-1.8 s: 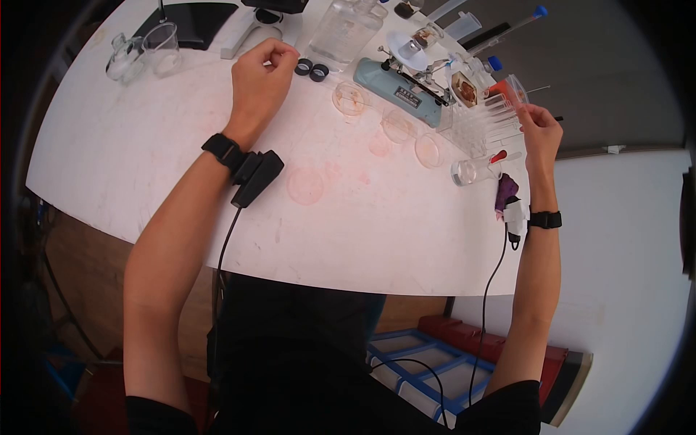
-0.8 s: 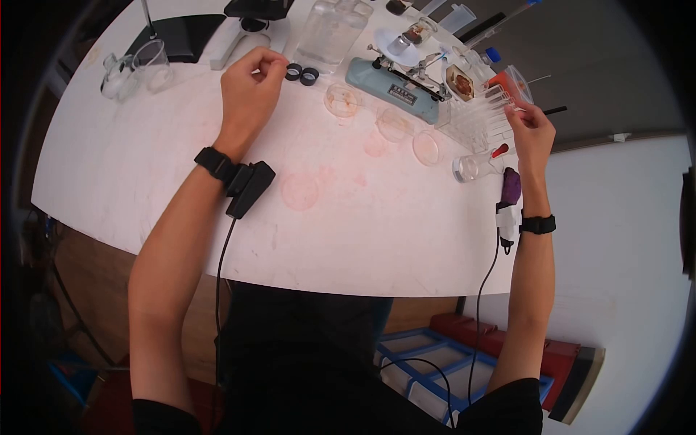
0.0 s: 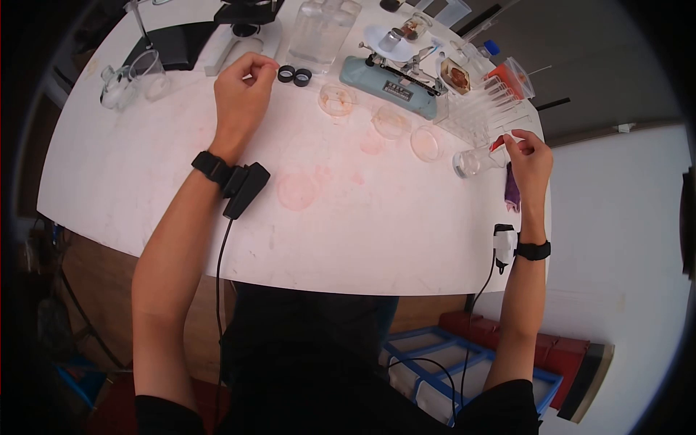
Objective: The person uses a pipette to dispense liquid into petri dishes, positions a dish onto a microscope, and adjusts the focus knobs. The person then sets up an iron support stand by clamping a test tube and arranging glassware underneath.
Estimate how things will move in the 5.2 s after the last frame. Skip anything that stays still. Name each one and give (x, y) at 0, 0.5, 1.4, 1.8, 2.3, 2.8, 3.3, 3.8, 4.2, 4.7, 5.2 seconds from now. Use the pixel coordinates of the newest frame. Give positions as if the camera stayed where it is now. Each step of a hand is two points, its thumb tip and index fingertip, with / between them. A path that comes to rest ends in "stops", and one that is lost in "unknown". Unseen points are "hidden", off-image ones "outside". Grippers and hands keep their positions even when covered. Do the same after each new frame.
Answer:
glass dropper with red bulb: (489, 150) (489, 151) (518, 150) (511, 145) (512, 144) (513, 142) (525, 140) (530, 133) (531, 134) (534, 132) (458, 108)
left hand: (271, 67)/(275, 68) (271, 67)/(274, 68) (319, 140)/(324, 144) (312, 184)/(322, 166) (363, 226)/(369, 209) (423, 250)/(419, 243) (309, 89)/(280, 102) (295, 95)/(272, 107) stops
right hand: (507, 136)/(511, 138) (500, 140)/(502, 143) (534, 135)/(536, 144) (528, 131)/(531, 141) (528, 128)/(531, 139) (524, 123)/(528, 134) (535, 125)/(540, 135) (544, 122)/(546, 130) (547, 124)/(548, 128) (549, 122)/(552, 128) (464, 94)/(471, 99)

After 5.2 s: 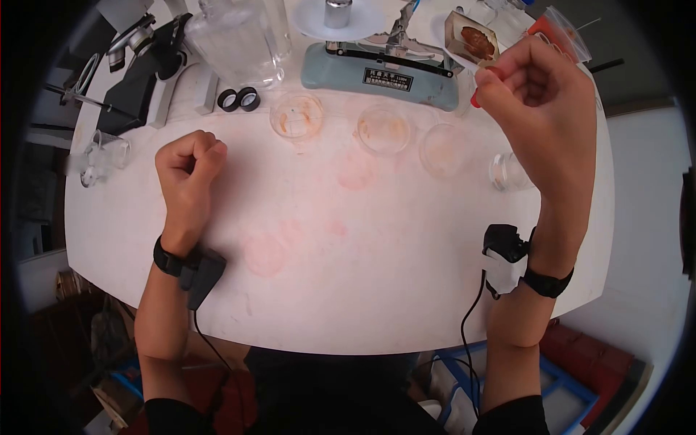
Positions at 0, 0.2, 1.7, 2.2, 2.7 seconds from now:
glass dropper with red bulb: (473, 108) (462, 122) (457, 117) stops
right hand: (483, 77)/(499, 85) (470, 94)/(485, 100) (465, 88)/(480, 93) stops

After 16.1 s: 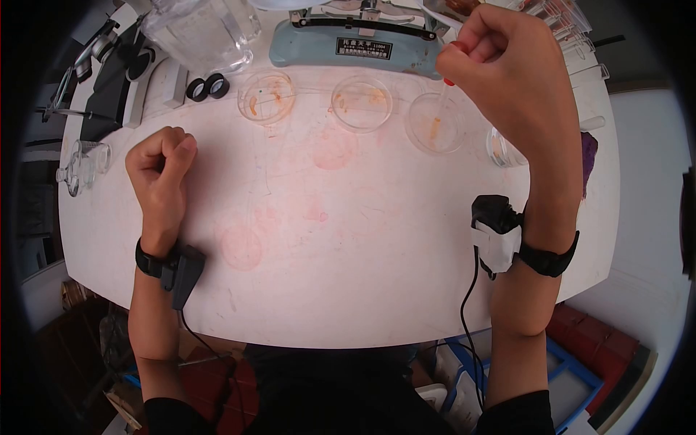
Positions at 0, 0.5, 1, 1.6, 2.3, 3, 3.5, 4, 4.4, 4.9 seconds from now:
glass dropper with red bulb: (447, 89) (448, 88) (449, 88) (449, 86) (449, 85) (446, 86) (439, 85) (434, 84) stops
right hand: (461, 56)/(480, 70) (461, 55)/(480, 69) (460, 54)/(480, 68) (460, 53)/(481, 68) (459, 52)/(483, 66) (460, 53)/(480, 67) (452, 52)/(470, 64) (452, 47)/(468, 61) stops

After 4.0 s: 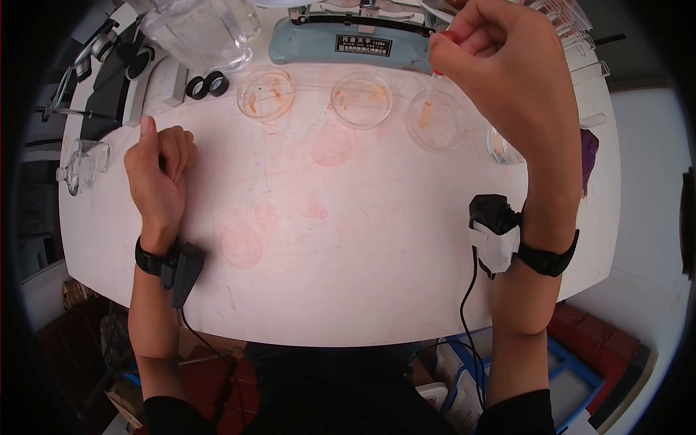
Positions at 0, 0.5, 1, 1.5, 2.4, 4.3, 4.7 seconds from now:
glass dropper with red bulb: (434, 79) (433, 79) (433, 79) (434, 78) (437, 77) (376, 56) (377, 56)
left hand: (147, 120)/(160, 175) (167, 119)/(167, 176) stops
right hand: (451, 43)/(468, 57) (451, 43)/(468, 57) (450, 42)/(468, 54) (451, 41)/(471, 56) (452, 41)/(471, 56) (385, 24)/(407, 18) (384, 24)/(409, 19)

